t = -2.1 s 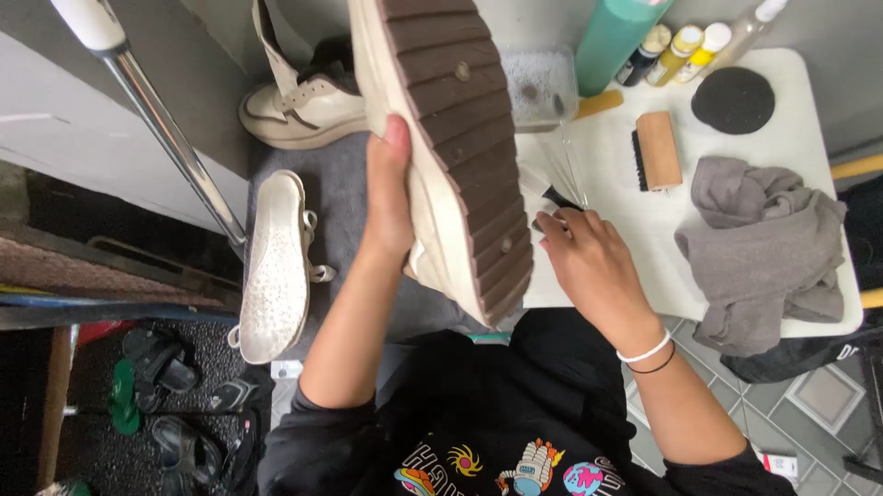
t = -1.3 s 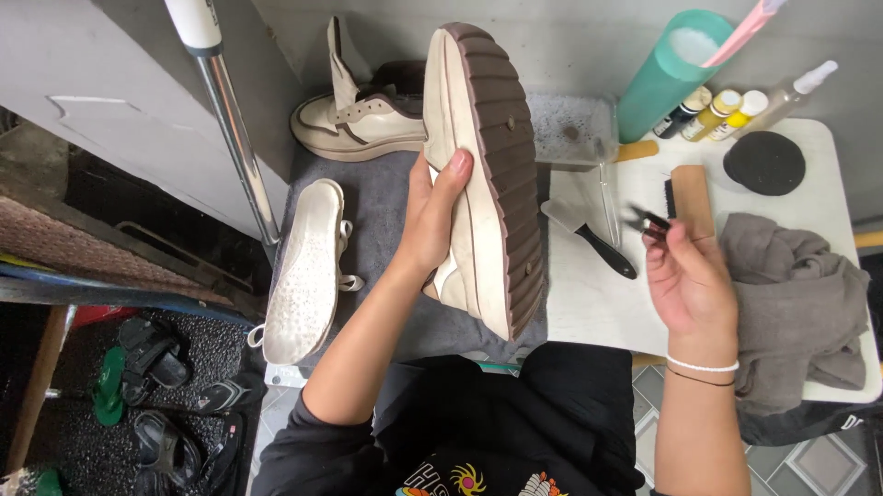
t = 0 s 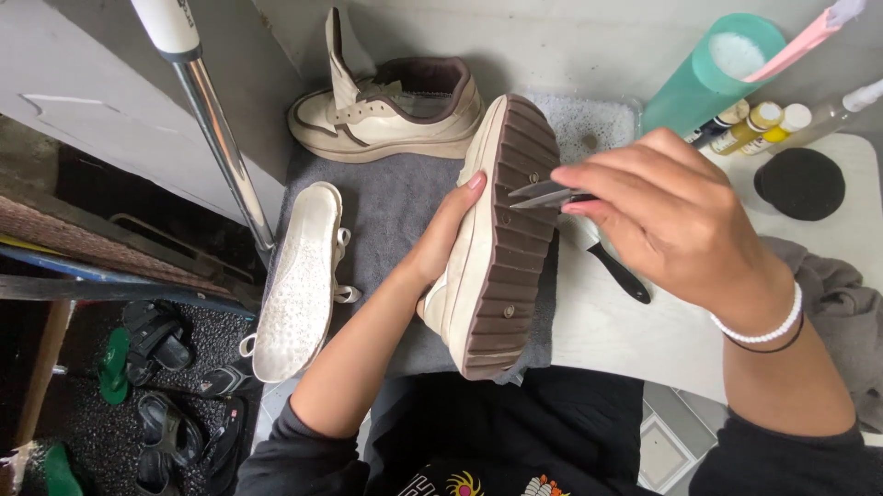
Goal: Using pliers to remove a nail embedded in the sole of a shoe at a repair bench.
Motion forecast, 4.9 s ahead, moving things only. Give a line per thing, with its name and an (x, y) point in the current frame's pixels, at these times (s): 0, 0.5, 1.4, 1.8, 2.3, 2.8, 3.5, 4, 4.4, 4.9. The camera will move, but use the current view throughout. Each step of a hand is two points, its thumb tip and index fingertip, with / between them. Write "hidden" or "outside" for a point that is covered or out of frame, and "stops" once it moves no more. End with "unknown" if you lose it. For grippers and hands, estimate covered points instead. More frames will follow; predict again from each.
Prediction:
small black-handled snips (pliers): (557, 194) (558, 200) (526, 210) (524, 211) (524, 214) (526, 214) (541, 209) (532, 211) stops
left hand: (481, 173)/(528, 186) (476, 183)/(517, 212) (487, 190)/(512, 209) (483, 189)/(490, 198) (488, 191)/(491, 196) (499, 198)/(491, 191) (488, 201)/(513, 202) stops
right hand: (568, 204)/(562, 173) (564, 207)/(563, 179) (539, 198)/(529, 196) (544, 196)/(530, 198) (548, 196)/(530, 199) (546, 199)/(531, 205) (562, 194)/(552, 195) (558, 191)/(541, 197) stops

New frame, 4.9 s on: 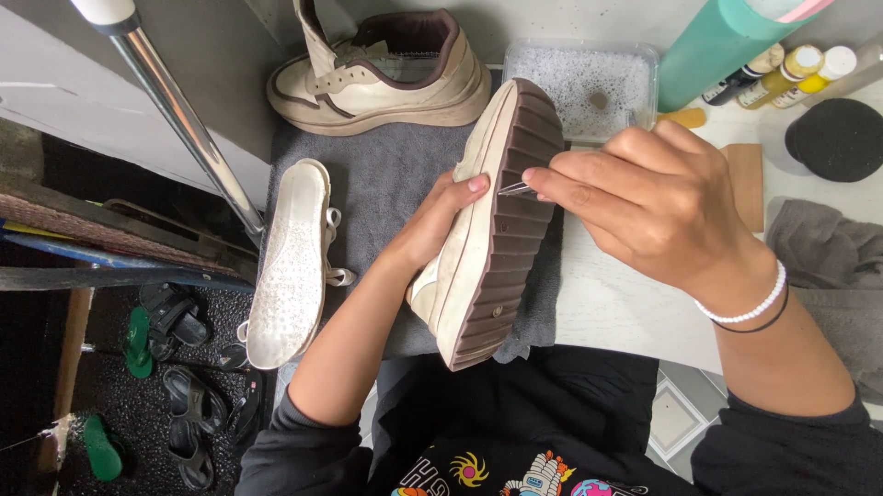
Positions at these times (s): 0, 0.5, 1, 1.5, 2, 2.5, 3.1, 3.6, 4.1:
beige sneaker with brown ribbed sole: (490, 225) (492, 227) (488, 223) (461, 182) (448, 181) stops
small black-handled snips (pliers): (523, 189) (527, 192) (548, 179) (554, 175) (522, 214) stops
left hand: (484, 180)/(511, 176) (492, 183)/(506, 176) (481, 175)/(503, 170) (437, 180)/(438, 167) (430, 191)/(428, 171) (398, 225)/(397, 199) (393, 239)/(388, 204) (418, 205)/(404, 164) (418, 208)/(398, 160)
right hand: (555, 162)/(532, 173) (567, 159)/(536, 176) (561, 167)/(554, 162) (563, 175)/(566, 165) (527, 217)/(516, 200) (523, 232)/(512, 193) (518, 224)/(503, 201) stops

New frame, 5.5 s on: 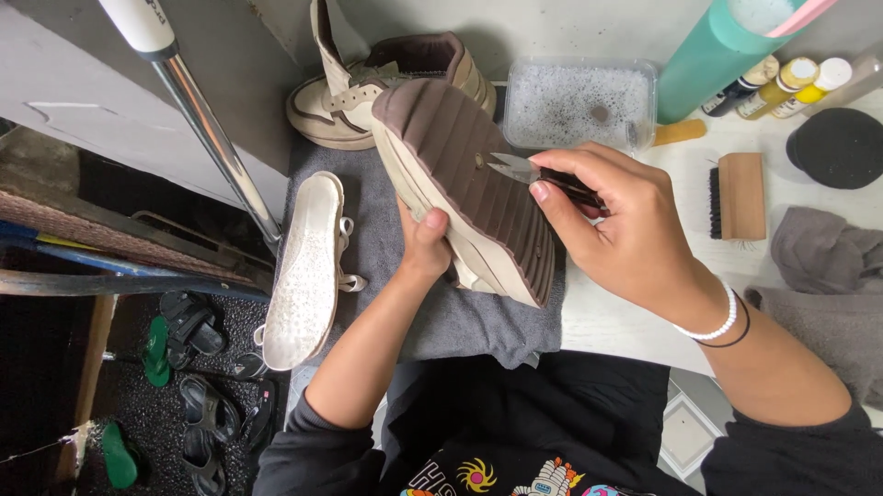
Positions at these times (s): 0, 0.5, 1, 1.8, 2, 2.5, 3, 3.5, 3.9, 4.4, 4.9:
beige sneaker with brown ribbed sole: (466, 192) (466, 194) (456, 219) (472, 226) (473, 225) (475, 225) (470, 225) (472, 222) stops
small black-handled snips (pliers): (544, 176) (531, 185) (526, 193) (525, 202) (524, 202) (529, 202) (524, 197) (529, 189) (524, 192) (522, 195) (533, 179)
left hand: (438, 213)/(429, 177) (405, 185)/(429, 186) (378, 174)/(386, 199) (372, 204)/(380, 221) (371, 209)/(379, 225) (374, 210)/(382, 227) (376, 214)/(383, 229) stops
right hand: (538, 187)/(532, 164) (531, 195)/(521, 170) (535, 206)/(523, 178) (534, 206)/(521, 183) (532, 208)/(519, 186) (533, 207)/(517, 185) (530, 204)/(514, 185) (536, 197)/(521, 174) (530, 198)/(514, 177) (522, 203)/(507, 180) (536, 192)/(526, 161)

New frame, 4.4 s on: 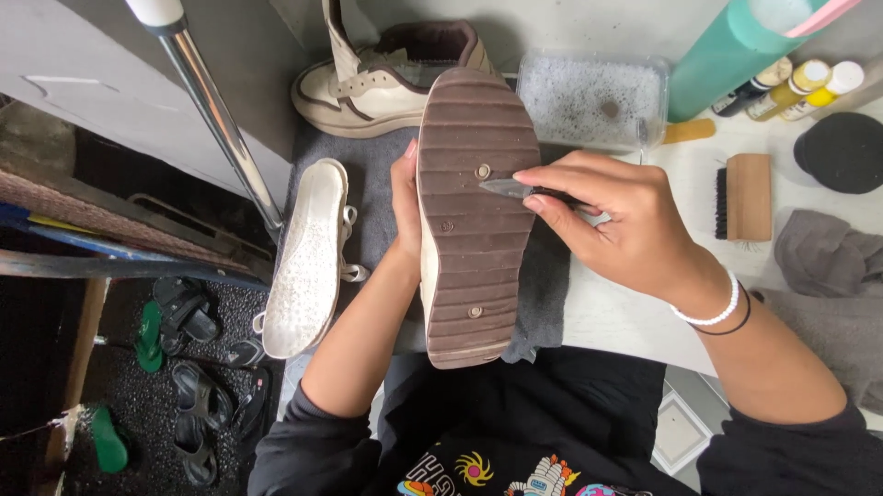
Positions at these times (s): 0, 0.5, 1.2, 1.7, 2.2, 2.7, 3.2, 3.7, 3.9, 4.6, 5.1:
small black-handled snips (pliers): (533, 192) (545, 176) (531, 190) (529, 190) (531, 190) (530, 189) (529, 192) (544, 177) (531, 190) (530, 192) (540, 182)
left hand: (375, 210)/(384, 225) (377, 209)/(386, 224) (379, 209)/(388, 223) (383, 209)/(391, 223) (388, 207)/(396, 220) (389, 206)/(399, 219) (392, 206)/(402, 219) (397, 203)/(406, 217) (396, 203)/(406, 216) (399, 202)/(411, 215) (402, 201)/(414, 213)
right hand: (532, 199)/(519, 175) (547, 189)/(538, 157) (532, 198)/(524, 176) (528, 200)/(520, 177) (530, 199)/(522, 177) (531, 201)/(523, 174) (527, 203)/(519, 178) (544, 187)/(538, 163) (533, 200)/(525, 174) (527, 201)/(519, 177) (536, 190)/(530, 170)

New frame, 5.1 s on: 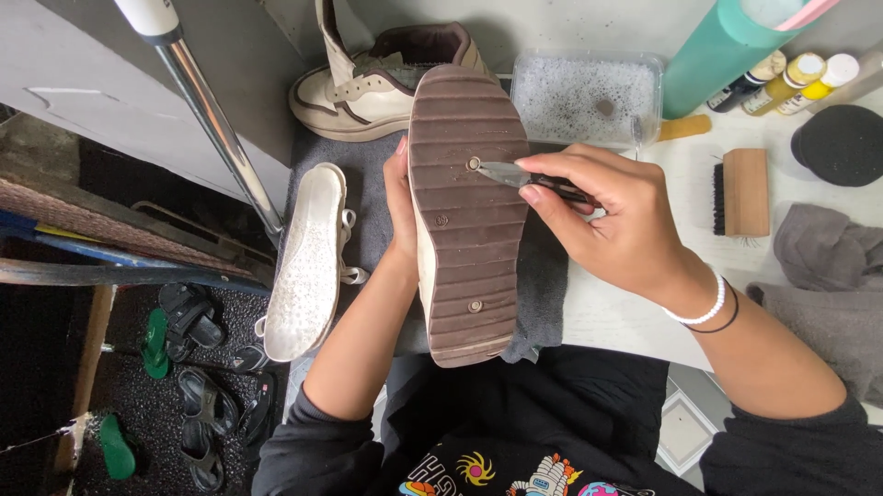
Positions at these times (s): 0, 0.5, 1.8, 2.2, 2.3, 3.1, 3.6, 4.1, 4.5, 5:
beige sneaker with brown ribbed sole: (469, 215) (470, 215) (473, 221) (477, 226) (484, 229) (455, 253) (502, 277) (490, 280) stops
small black-handled snips (pliers): (531, 179) (521, 187) (521, 191) (551, 171) (568, 157) (650, 143) (582, 188) (538, 186) (537, 192) (522, 204)
left hand: (400, 202)/(411, 214) (399, 202)/(410, 214) (434, 142)/(453, 160) (433, 146)/(457, 162) (443, 148)/(477, 168) (425, 177)/(437, 161) (462, 199)/(451, 235) (457, 211)/(464, 202) (470, 220)/(471, 218) (465, 209)/(466, 214)
right hand: (528, 187)/(521, 167) (519, 197)/(513, 175) (523, 198)/(515, 176) (557, 177)/(547, 149) (567, 170)/(560, 139) (647, 151)/(648, 114) (586, 199)/(576, 172) (541, 200)/(526, 173) (535, 205)/(526, 184) (520, 212)/(507, 195)

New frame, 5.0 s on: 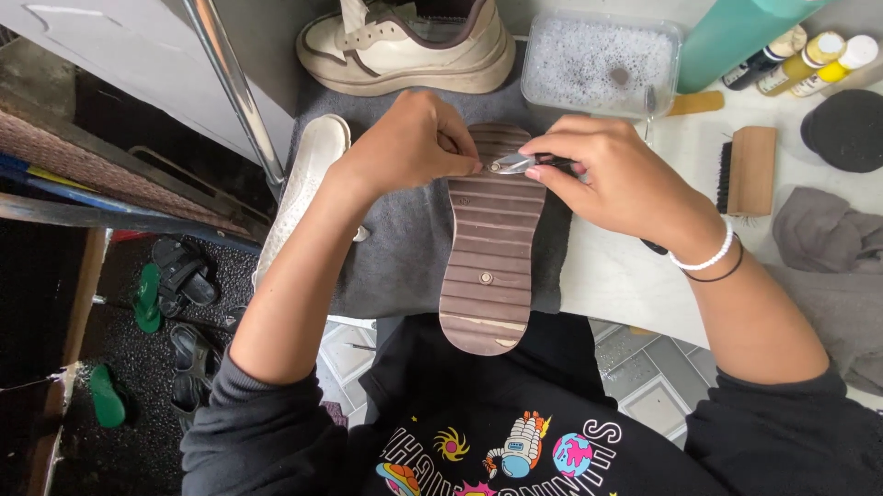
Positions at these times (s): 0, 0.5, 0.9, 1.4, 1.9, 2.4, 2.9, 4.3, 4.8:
left hand: (476, 166)/(477, 171) (475, 172)/(478, 172) (465, 171)/(466, 182) (465, 166)/(467, 174) (469, 165)/(465, 172) (475, 165)/(462, 175) (475, 163)/(458, 174) (456, 162)/(460, 180) (450, 164)/(461, 177)
right hand: (532, 170)/(520, 154) (517, 174)/(506, 167) (526, 169)/(521, 158) (522, 177)/(516, 166) (519, 179)/(506, 170) (517, 180)/(504, 170) (518, 175)/(509, 164) (524, 175)/(522, 163) (514, 177)/(512, 173)

